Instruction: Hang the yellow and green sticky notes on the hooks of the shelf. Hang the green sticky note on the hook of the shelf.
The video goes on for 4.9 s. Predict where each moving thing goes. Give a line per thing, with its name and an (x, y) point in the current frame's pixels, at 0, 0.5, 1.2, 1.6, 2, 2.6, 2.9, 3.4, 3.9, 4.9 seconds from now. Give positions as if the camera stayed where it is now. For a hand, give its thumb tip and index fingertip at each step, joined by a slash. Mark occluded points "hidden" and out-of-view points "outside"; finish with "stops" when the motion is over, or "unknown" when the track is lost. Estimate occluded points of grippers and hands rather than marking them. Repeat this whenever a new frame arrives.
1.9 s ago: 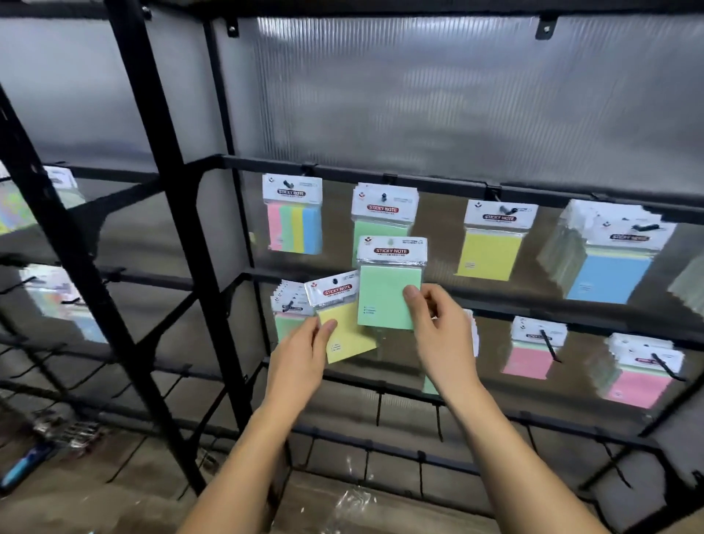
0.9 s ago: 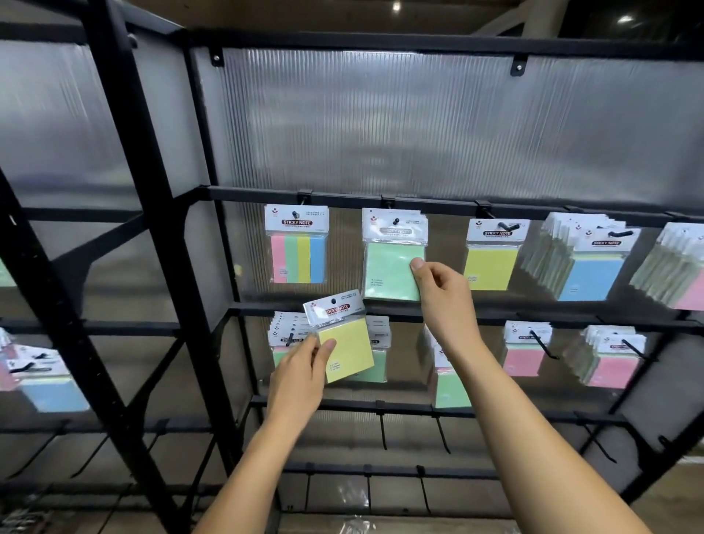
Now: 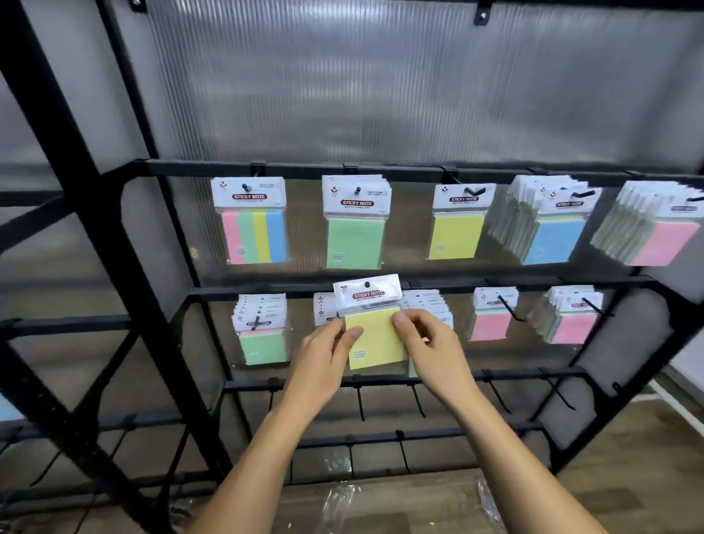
yellow sticky note pack: (372, 324) (479, 249) (478, 235) (466, 228) stops
green sticky note pack: (418, 358) (418, 358) (418, 358) (418, 358) (418, 358) (419, 346) (419, 347) (430, 352) (448, 369) (581, 298)
pink sticky note pack: (493, 316) (493, 316) (493, 316) (493, 316) (493, 316) (493, 316) (502, 315) (526, 330) (554, 351) outside
left hand: (358, 327)/(345, 350) (426, 285)/(421, 285) (418, 303)/(414, 303) (416, 314)/(414, 315) (421, 346)/(416, 354) (439, 350)/(409, 356) (437, 350)/(411, 360) (443, 354)/(433, 381) (458, 372)/(446, 393) (606, 298)/(593, 319)
right hand: (396, 314)/(390, 326) (503, 241)/(494, 269) (504, 223)/(498, 259) (486, 232)/(481, 259) (465, 327)/(464, 342) (495, 331)/(509, 329) (499, 326)/(508, 328) (522, 328)/(527, 346) (547, 343)/(552, 363) outside

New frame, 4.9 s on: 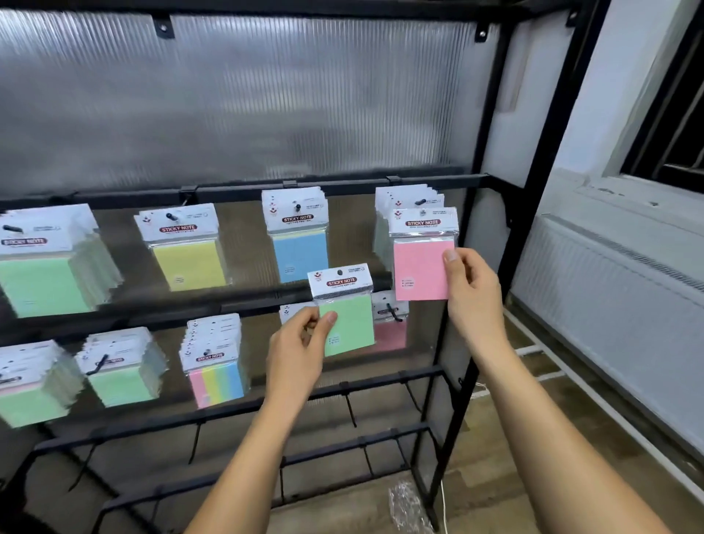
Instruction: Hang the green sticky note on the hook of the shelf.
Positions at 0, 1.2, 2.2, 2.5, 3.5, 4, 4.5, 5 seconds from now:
green sticky note pack: (343, 310) (334, 311) (52, 349) (40, 312) (48, 274) (80, 266) (88, 265) (88, 265)
pink sticky note pack: (424, 255) (408, 237) (334, 257) stops
left hand: (331, 313)/(320, 337) (320, 315)/(315, 335) (0, 363)/(0, 392) outside outside outside outside (12, 403)/outside
right hand: (449, 252)/(436, 263) (410, 277)/(403, 295) (57, 336)/(67, 357) (29, 300)/(33, 322) (35, 262)/(45, 304) (62, 309)/(70, 332) (95, 393)/(106, 403) (113, 380)/(146, 385)

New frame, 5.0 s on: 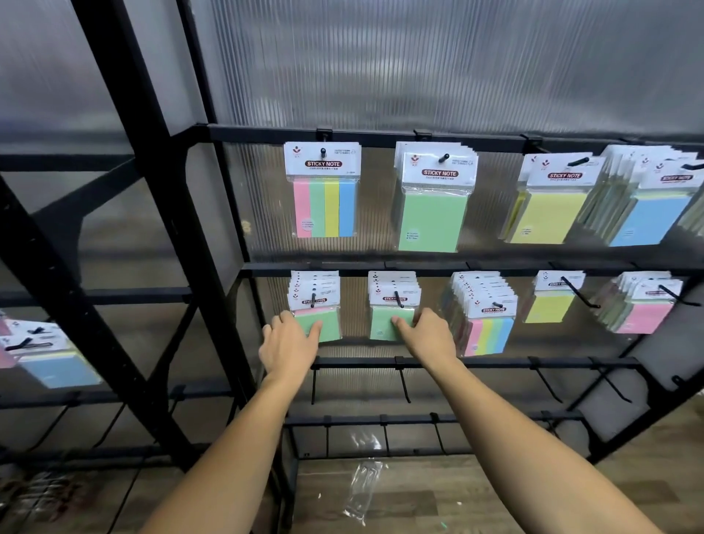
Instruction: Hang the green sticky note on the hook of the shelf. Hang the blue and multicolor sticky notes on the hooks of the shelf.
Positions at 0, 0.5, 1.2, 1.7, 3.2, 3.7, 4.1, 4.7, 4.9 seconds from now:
green sticky note pack: (393, 314) (396, 323) (416, 329) (462, 220) (472, 192) (472, 192) hidden hidden hidden
green sticky note pack: (317, 315) (314, 326) (340, 325) (363, 273) (365, 293) (426, 262) (444, 208) (437, 206) (434, 204)
left hand: (317, 320)/(290, 323) (311, 326)/(292, 343) (325, 328)/(311, 359) (348, 278)/(332, 309) (349, 298)/(335, 327) (413, 262)/(396, 287) (399, 264)/(388, 264) (385, 250)/(384, 253) (389, 222)/(385, 231)
right hand: (395, 316)/(415, 325) (403, 322)/(422, 340) (432, 318)/(443, 347) (478, 212)/(474, 244) (456, 238)/(451, 264) (454, 261)/(447, 285) (480, 205)/(465, 229) (466, 208)/(485, 251) (475, 213)/(477, 242)

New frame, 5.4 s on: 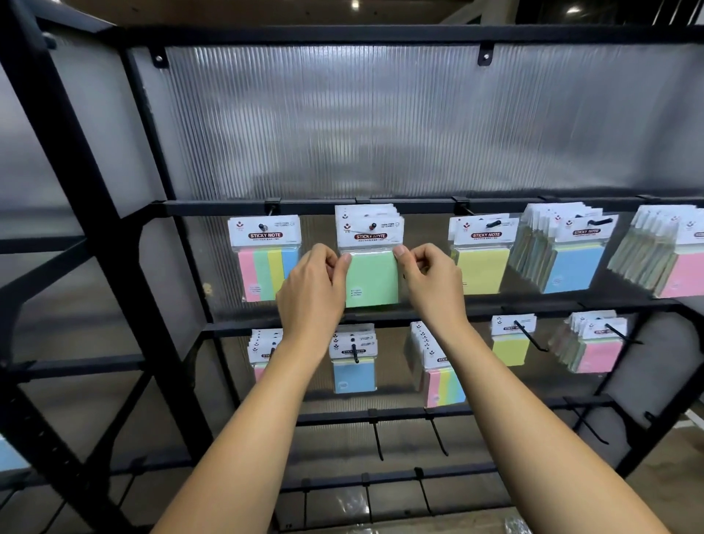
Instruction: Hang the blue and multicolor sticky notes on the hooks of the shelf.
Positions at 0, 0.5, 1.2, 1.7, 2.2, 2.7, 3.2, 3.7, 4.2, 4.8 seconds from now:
multicolor striped sticky note pack: (444, 382) (444, 382) (444, 382) (464, 378) (462, 383) (455, 396) (456, 397) (450, 410) (389, 397) (270, 279)
blue sticky note pack: (354, 364) (354, 364) (354, 364) (355, 366) (362, 368) (353, 367) (357, 366) (365, 371) (341, 398) (256, 355)
left hand: (345, 251)/(332, 268) (344, 258)/(331, 277) (363, 384)/(345, 386) (357, 372)/(324, 378) (362, 374)/(332, 379) (346, 388)/(342, 397) (361, 381)/(335, 385) (365, 382)/(357, 403) (325, 404)/(319, 430) (233, 365)/(227, 397)
right hand: (399, 246)/(406, 270) (397, 244)/(404, 273) (439, 399)/(452, 409) (445, 384)/(467, 391) (454, 391)/(468, 398) (458, 394)/(470, 414) (462, 395)/(475, 416) (456, 410)/(469, 429) (408, 393)/(417, 413) (298, 277)/(306, 298)

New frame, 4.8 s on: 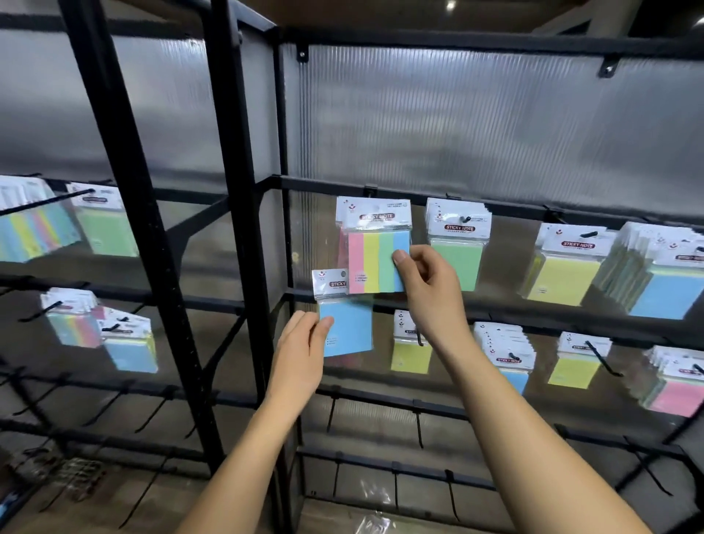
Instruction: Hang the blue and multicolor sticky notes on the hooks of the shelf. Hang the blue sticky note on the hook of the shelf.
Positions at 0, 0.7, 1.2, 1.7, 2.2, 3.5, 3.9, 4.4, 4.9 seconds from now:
multicolor striped sticky note pack: (377, 249) (366, 242) stops
blue sticky note pack: (344, 315) (339, 321) (362, 335) (505, 340) (684, 331) (691, 289) (684, 283) stops
left hand: (325, 319)/(321, 342) (320, 327)/(320, 348) (341, 340)/(338, 362) (484, 340)/(477, 361) (642, 346)/(623, 359) (646, 351)/(632, 360) (590, 385)/(582, 396) (526, 387)/(481, 379) (521, 382)/(488, 385)
right hand: (397, 252)/(399, 272) (386, 241)/(389, 270) (409, 294)/(404, 306) (536, 346)/(523, 357) outside/(700, 353) outside (663, 361)/(656, 373) (602, 377)/(599, 384) (583, 374)/(591, 380)

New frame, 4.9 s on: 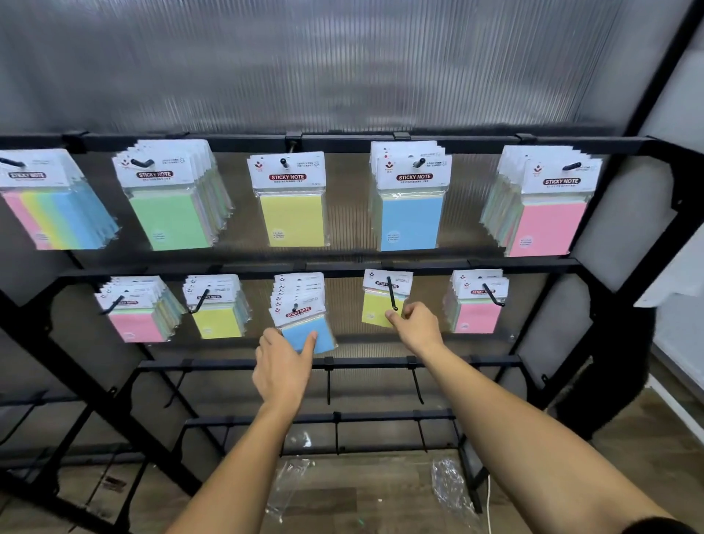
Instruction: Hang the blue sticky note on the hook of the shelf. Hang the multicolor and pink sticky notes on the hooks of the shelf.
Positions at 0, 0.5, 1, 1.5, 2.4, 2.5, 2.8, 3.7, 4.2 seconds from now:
blue sticky note pack: (305, 327) (310, 333) (319, 351) (288, 325) (247, 287) (247, 286) (252, 287) (301, 303) (412, 249)
yellow sticky note pack: (385, 301) (389, 313) (394, 343) (346, 306) (284, 214) (281, 212) (283, 209) (291, 204) (291, 204)
left hand: (312, 332)/(281, 340) (303, 341)/(297, 363) (309, 359)/(302, 388) (275, 335)/(267, 366) (228, 294)/(216, 319) (229, 293)/(216, 317) (231, 295)/(229, 314) (271, 309)/(267, 328) (351, 295)/(348, 307)
right hand: (387, 311)/(400, 315) (398, 311)/(406, 333) (411, 338)/(423, 368) (368, 302)/(371, 328) (311, 209)/(308, 246) (312, 208)/(308, 244) (312, 201)/(324, 245) (308, 303)/(305, 317) (435, 246)/(425, 269)

